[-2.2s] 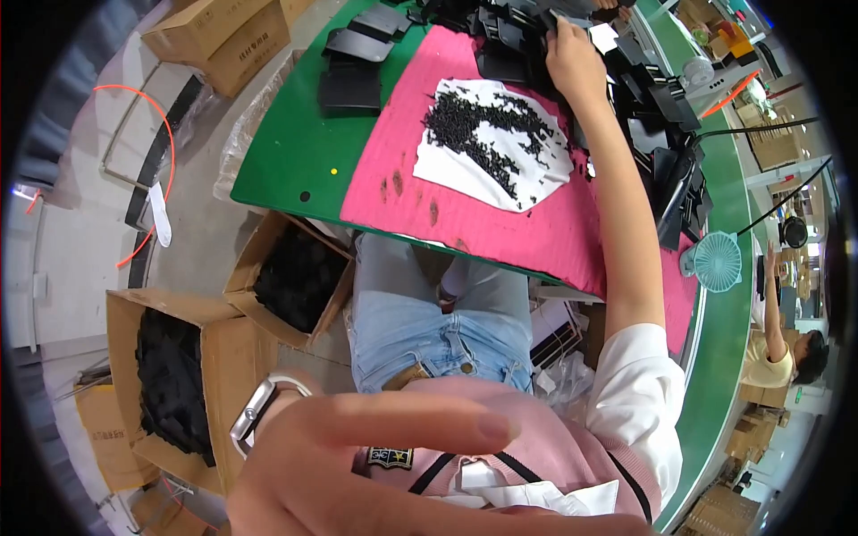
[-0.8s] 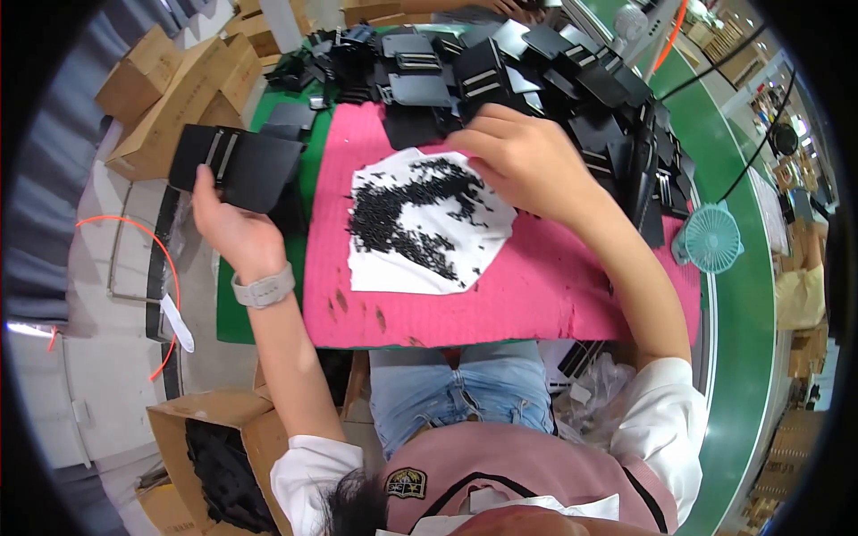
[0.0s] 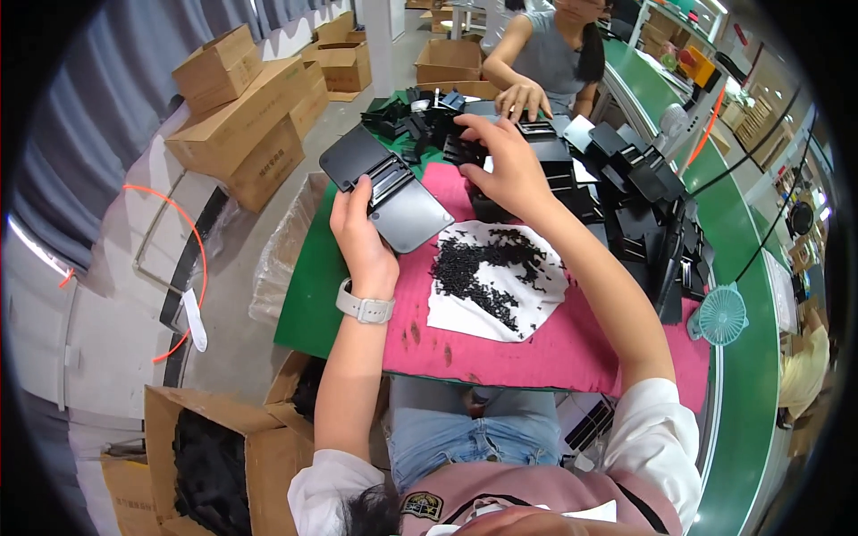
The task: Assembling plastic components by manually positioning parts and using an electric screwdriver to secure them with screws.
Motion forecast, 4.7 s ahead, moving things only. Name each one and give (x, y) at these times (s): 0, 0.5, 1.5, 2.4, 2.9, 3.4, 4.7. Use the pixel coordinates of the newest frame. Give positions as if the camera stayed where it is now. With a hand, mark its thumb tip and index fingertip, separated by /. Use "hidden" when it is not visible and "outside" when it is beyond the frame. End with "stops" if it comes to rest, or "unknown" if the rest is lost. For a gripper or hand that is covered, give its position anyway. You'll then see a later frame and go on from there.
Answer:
black hinged plastic stand: (386, 188) (523, 264) (570, 335) stops
black electric screwdriver: (670, 255) (670, 255) (670, 255) (709, 278) (712, 320) (700, 338) (696, 287)
small black cover plate: (465, 147) (527, 255) (574, 333) (574, 333) (574, 333) hidden (568, 333)
left hand: (360, 179)/(364, 167) (503, 239)/(516, 232) (487, 251)/(486, 241) (527, 256)/(526, 262) (564, 312)/(568, 308) (561, 318)/(565, 321) (552, 332)/(552, 314)
right hand: (468, 167)/(461, 121) (532, 281)/(547, 258) (607, 331)/(616, 315) (716, 276)/(703, 230) (761, 339)/(750, 283) (730, 381)/(725, 323) (666, 308)/(659, 275)

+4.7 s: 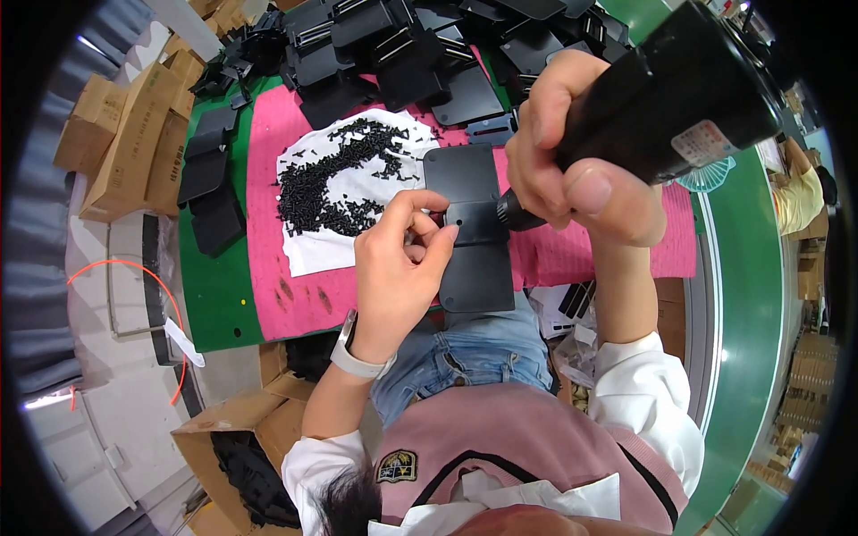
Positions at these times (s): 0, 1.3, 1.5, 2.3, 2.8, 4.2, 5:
black electric screwdriver: (637, 121) (648, 213) (642, 214) (588, 120) (578, 101) (606, 114) (602, 113)
left hand: (449, 229)/(439, 207) (442, 243)/(440, 249) (439, 246)/(441, 255) (450, 229)/(432, 197) (453, 232)/(433, 205) (234, 467)/(231, 470) (208, 183)/(196, 172)
right hand: (569, 176)/(551, 111) (771, 263)/(728, 161) (764, 280)/(726, 174) (586, 148)/(504, 93) (473, 186)/(462, 121) (601, 96)/(594, 80) (579, 141)/(619, 111)

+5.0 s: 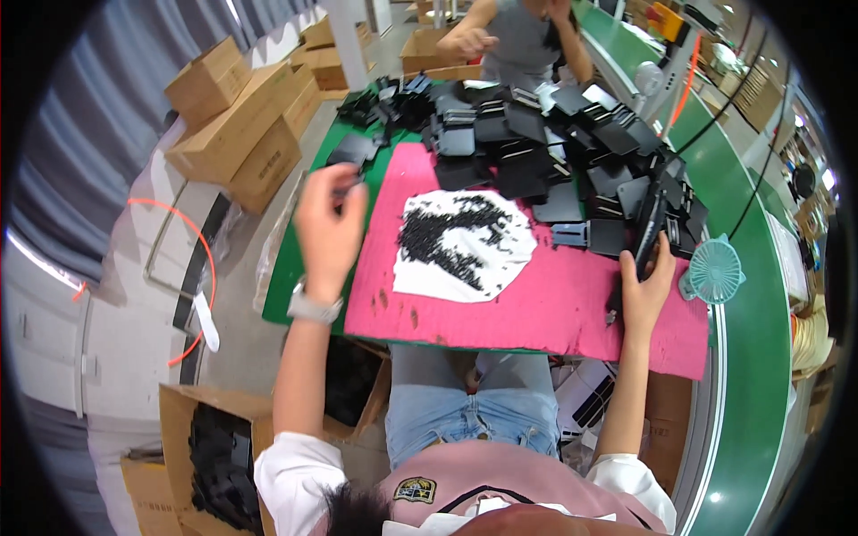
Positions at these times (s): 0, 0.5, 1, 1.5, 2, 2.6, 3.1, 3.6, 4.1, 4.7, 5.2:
black hinged plastic stand: hidden (516, 101) (391, 155) (543, 288) (582, 290) (572, 321) (552, 296) hidden hidden hidden hidden
left hand: (356, 189)/(349, 176) (521, 107)/(498, 104) (386, 178)/(376, 147) (379, 388)/(360, 374) (229, 502)/(182, 504) (238, 497)/(215, 507) (322, 427)/(328, 428) (360, 390)/(352, 390) (392, 364)/(391, 352) (395, 374)/(398, 365) (380, 376)/(371, 363)
right hand: (627, 254)/(662, 234) (624, 257)/(659, 234) (552, 284)/(572, 222) (539, 284)/(543, 251) (586, 279)/(604, 264) (585, 303)/(593, 295) (569, 296)/(571, 279) (355, 326)/(332, 306) (379, 301)/(358, 281) (373, 307)/(354, 287) (358, 336)/(338, 319)

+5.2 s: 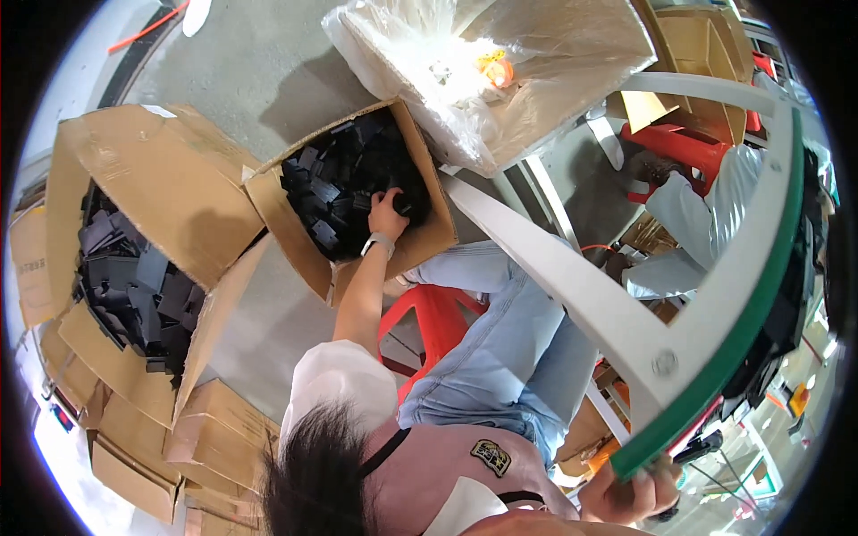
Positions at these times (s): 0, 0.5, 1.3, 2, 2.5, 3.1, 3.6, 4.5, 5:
black hinged plastic stand: hidden (662, 458) (662, 458) (665, 448) (691, 457) (733, 438) (724, 428) (696, 454) (665, 459)
bunch of black cover plates: (399, 204) (320, 219) (756, 265) (742, 310) (752, 300) stops
small black cover plate: hidden hidden hidden hidden hidden hidden (749, 420) (695, 453) (665, 458)
left hand: (401, 218)/(401, 194) (348, 248)/(325, 198) (748, 331)/(779, 296) (738, 353)/(768, 345) (724, 441)/(725, 420) (754, 435)/(755, 418) (738, 428)/(745, 407) (710, 457)/(719, 424) (699, 406)/(713, 400)
right hand: (619, 459)/(643, 468) (614, 437)/(635, 445) (599, 506)/(626, 505) (648, 450)/(676, 447) (679, 467)/(699, 448) (734, 376)/(747, 367) (747, 422)/(756, 417) (678, 459)/(696, 461) (651, 464)/(666, 463)

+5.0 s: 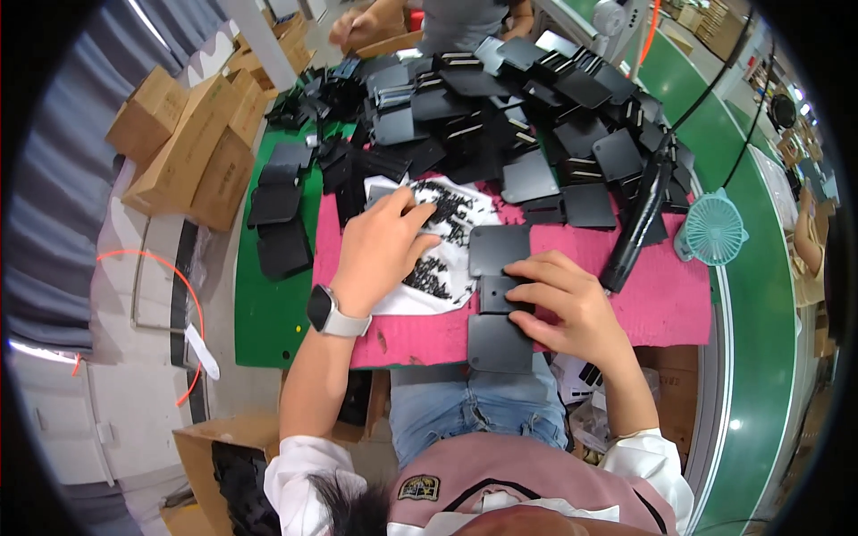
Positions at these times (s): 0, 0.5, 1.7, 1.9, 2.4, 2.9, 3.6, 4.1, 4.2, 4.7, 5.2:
black electric screwdriver: (638, 221) (631, 217) (649, 215) (640, 227) (653, 225) (651, 239) (635, 239) (639, 242) (636, 242) (618, 235) (591, 215)
left hand: (434, 238)/(431, 216) (427, 214)/(417, 213) (479, 247)/(483, 234) (480, 250)/(482, 235) (469, 259)/(472, 224) (480, 293)/(486, 268) (479, 290)/(483, 281) (485, 271)/(489, 263) (482, 269)/(488, 262) (484, 271)/(472, 255) (483, 290)/(474, 268)
right hand: (525, 315)/(525, 292) (622, 201)/(661, 189) (734, 232)/(689, 152) (726, 262)/(687, 176) (720, 232)/(661, 166) (641, 266)/(613, 201) (627, 275)/(593, 203) (739, 240)/(700, 177) (735, 240)/(698, 180) (641, 255)/(589, 189) (497, 286)/(511, 232)

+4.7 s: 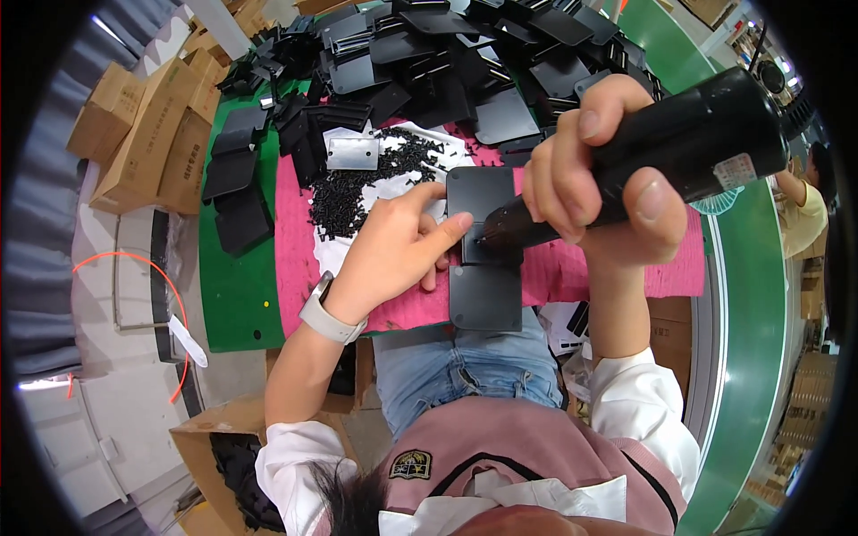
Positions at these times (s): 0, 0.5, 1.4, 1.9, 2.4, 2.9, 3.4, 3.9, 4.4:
black hinged plastic stand: hidden hidden hidden hidden (407, 11) outside (348, 316) (334, 296) (348, 259)
black electric screwdriver: (637, 161) (606, 129) (609, 151) (640, 163) stops
small black cover plate: hidden hidden hidden hidden hidden hidden hidden (343, 145) (386, 121)
left hand: (464, 219)/(448, 203) (464, 240)/(451, 216) (483, 252)/(448, 198) (192, 422)/(192, 437) (216, 336)/(217, 333) (283, 344)/(282, 337) (332, 324)/(312, 276) (316, 307)/(303, 263) (336, 272)/(319, 228)
right hand: (664, 189)/(589, 108) (481, 229)/(494, 164) (597, 148)/(603, 109) (537, 110)/(548, 67) (432, 20)/(411, 1) outside (439, 354)/(393, 331) (364, 160)/(331, 131) (382, 135)/(370, 108)

